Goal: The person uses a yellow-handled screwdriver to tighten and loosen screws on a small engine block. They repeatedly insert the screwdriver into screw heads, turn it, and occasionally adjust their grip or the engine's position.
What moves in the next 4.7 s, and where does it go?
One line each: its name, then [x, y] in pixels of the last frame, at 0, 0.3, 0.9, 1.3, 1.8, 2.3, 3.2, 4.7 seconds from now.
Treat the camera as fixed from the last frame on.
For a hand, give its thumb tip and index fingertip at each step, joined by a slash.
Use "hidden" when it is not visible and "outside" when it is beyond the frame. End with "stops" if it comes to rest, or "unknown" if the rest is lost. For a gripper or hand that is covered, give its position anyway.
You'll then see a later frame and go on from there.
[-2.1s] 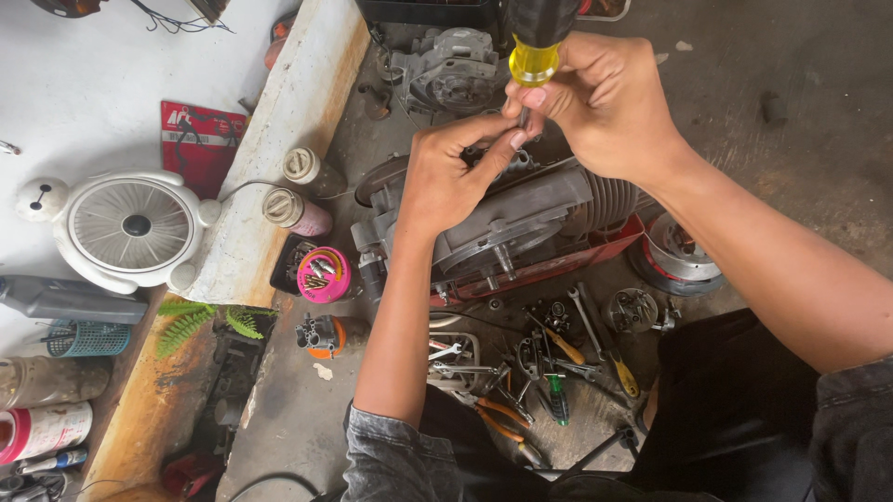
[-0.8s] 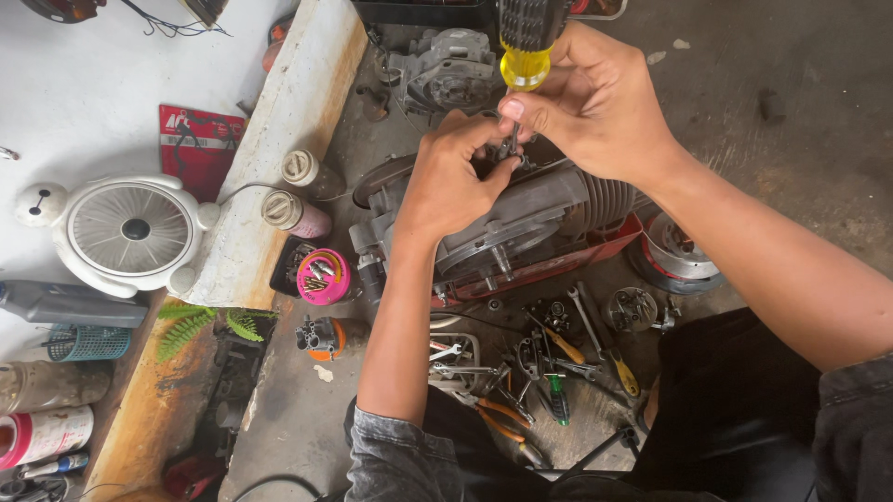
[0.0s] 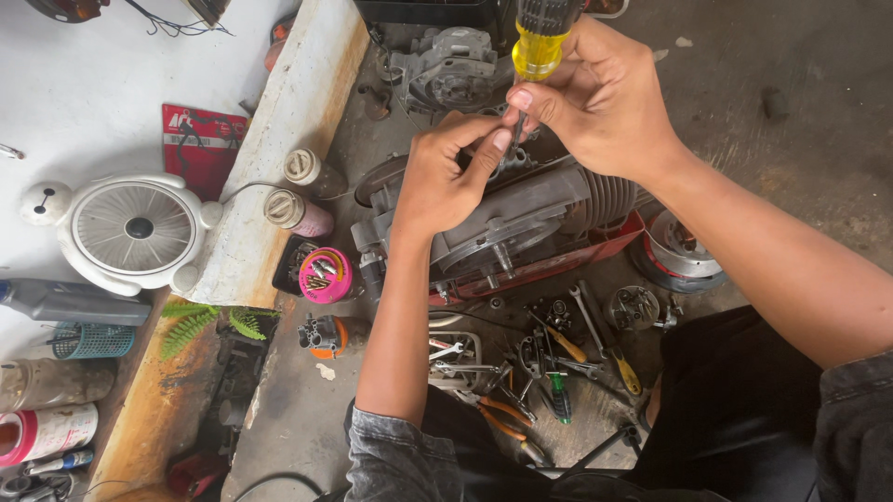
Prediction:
yellow and black handled screwdriver: [537, 52] [538, 48] [527, 60] [527, 59] [530, 43] [533, 42] [592, 16] [670, 201]
left hand: [506, 135]/[518, 127] [489, 163]/[513, 131] [503, 162]/[514, 137] [470, 154]/[507, 123] [483, 155]/[508, 126] [509, 159]/[505, 150] [536, 146]/[533, 116] [540, 312]/[541, 316]
right hand: [516, 92]/[528, 71] [518, 88]/[520, 82] [505, 108]/[525, 74] [514, 91]/[513, 90] [525, 87]/[503, 87] [526, 86]/[505, 88] [579, 58]/[547, 56] [646, 214]/[639, 196]

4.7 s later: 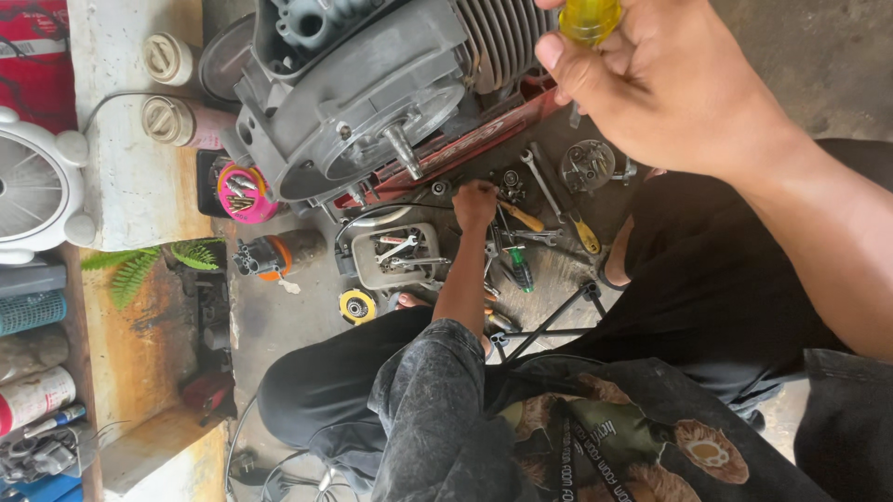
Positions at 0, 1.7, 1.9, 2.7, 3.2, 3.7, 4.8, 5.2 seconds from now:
yellow and black handled screwdriver: [589, 20] outside hidden hidden outside outside [517, 175] [534, 202]
metal carburetor cover with white float: hidden outside outside outside outside outside [455, 232] [471, 250]
right hand: [554, 49]/[545, 19] outside unknown

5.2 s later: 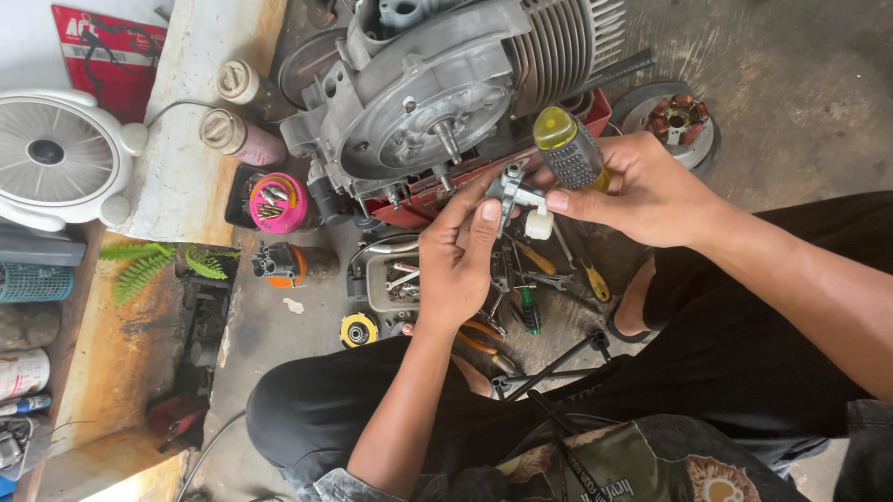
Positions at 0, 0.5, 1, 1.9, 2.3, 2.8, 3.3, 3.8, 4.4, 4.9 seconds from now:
yellow and black handled screwdriver: [578, 162] [573, 163] [583, 165] [588, 162] [588, 159] [618, 138] [655, 117] [655, 104] [621, 117] [615, 102]
metal carburetor cover with white float: [519, 195] [515, 199] [541, 202] [543, 208] [551, 213] [560, 202] [542, 195] [536, 196] [528, 200] [522, 201]
left hand: [489, 199]/[496, 160] [496, 209]/[497, 176] [521, 220]/[513, 192] [514, 217]/[506, 193] [524, 221]/[519, 198] [537, 209]/[529, 197] [529, 209]/[523, 204] [522, 210]/[523, 205] [515, 218]/[515, 204] [511, 220]/[514, 210]
right hand: [552, 196]/[535, 193] [555, 193]/[540, 188] [563, 194]/[574, 195] [567, 193]/[576, 198] [567, 187]/[578, 193] [589, 167]/[588, 166] [621, 150]/[617, 140] [621, 140]/[611, 127] [590, 149]/[583, 143] [580, 135]/[572, 127]

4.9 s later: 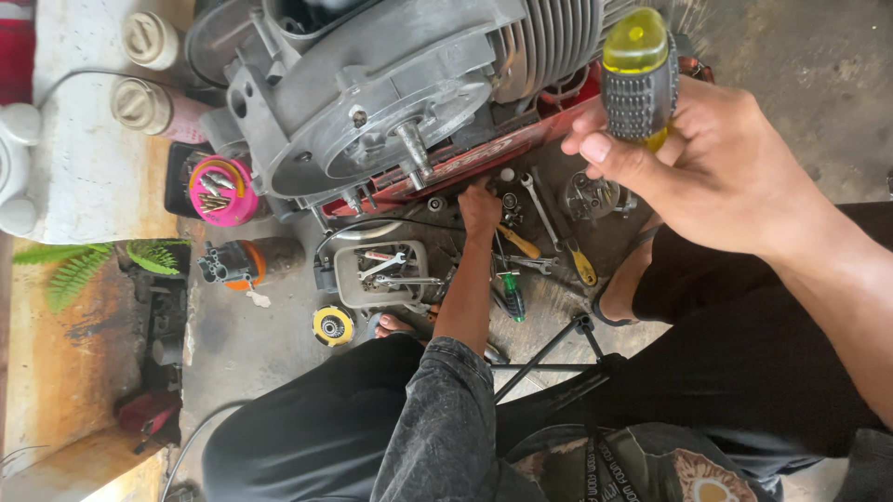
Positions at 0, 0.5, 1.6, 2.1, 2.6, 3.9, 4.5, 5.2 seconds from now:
yellow and black handled screwdriver: [639, 109] [706, 45] hidden hidden hidden hidden hidden hidden
left hand: [490, 193]/[493, 182] [516, 240]/[509, 237] outside outside outside outside outside outside
right hand: [590, 153]/[578, 137] [632, 60]/[604, 95] unknown

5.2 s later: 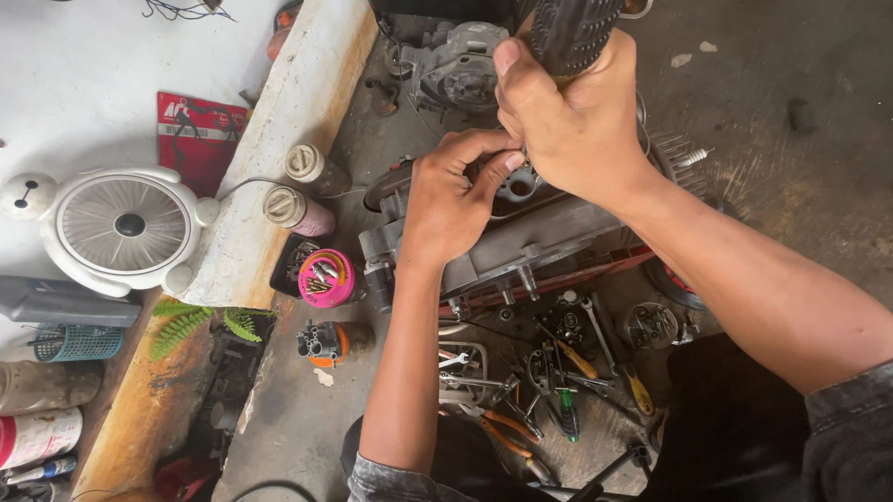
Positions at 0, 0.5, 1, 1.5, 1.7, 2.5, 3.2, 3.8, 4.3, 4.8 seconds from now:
yellow and black handled screwdriver: [564, 59] [548, 50] [553, 56] [547, 58] [546, 63] [545, 64] [545, 65] [552, 74] [538, 75] [585, 62]
left hand: [516, 159]/[522, 144] [515, 157]/[528, 143] [511, 152]/[522, 136] [426, 129]/[421, 117] [466, 134]/[470, 99] [515, 157]/[530, 145] [517, 157]/[527, 146] [519, 158]/[525, 145] [520, 156]/[540, 140] [526, 159]/[537, 142]
right hand: [502, 45]/[528, 86] [505, 74]/[508, 81] [523, 91]/[537, 47] [520, 97]/[534, 56] [520, 101]/[532, 53] [528, 96]/[537, 80] [522, 105]/[527, 46] [543, 99]/[535, 69] [557, 94]/[514, 40] [539, 95]/[545, 69]

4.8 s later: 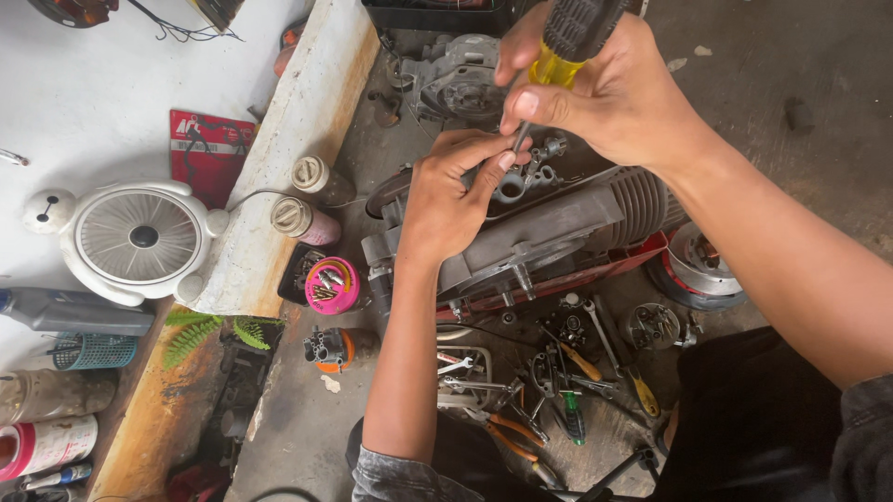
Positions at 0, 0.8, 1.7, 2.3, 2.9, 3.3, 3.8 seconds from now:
yellow and black handled screwdriver: [555, 66] [530, 70] [523, 75] [499, 82] [523, 76] [510, 88] [518, 79]
right hand: [515, 97]/[521, 74] [495, 92]/[530, 81] [502, 103]/[511, 77] [510, 97]/[485, 87] [498, 123]/[514, 105] [499, 121]/[503, 113] [493, 122]/[508, 105]

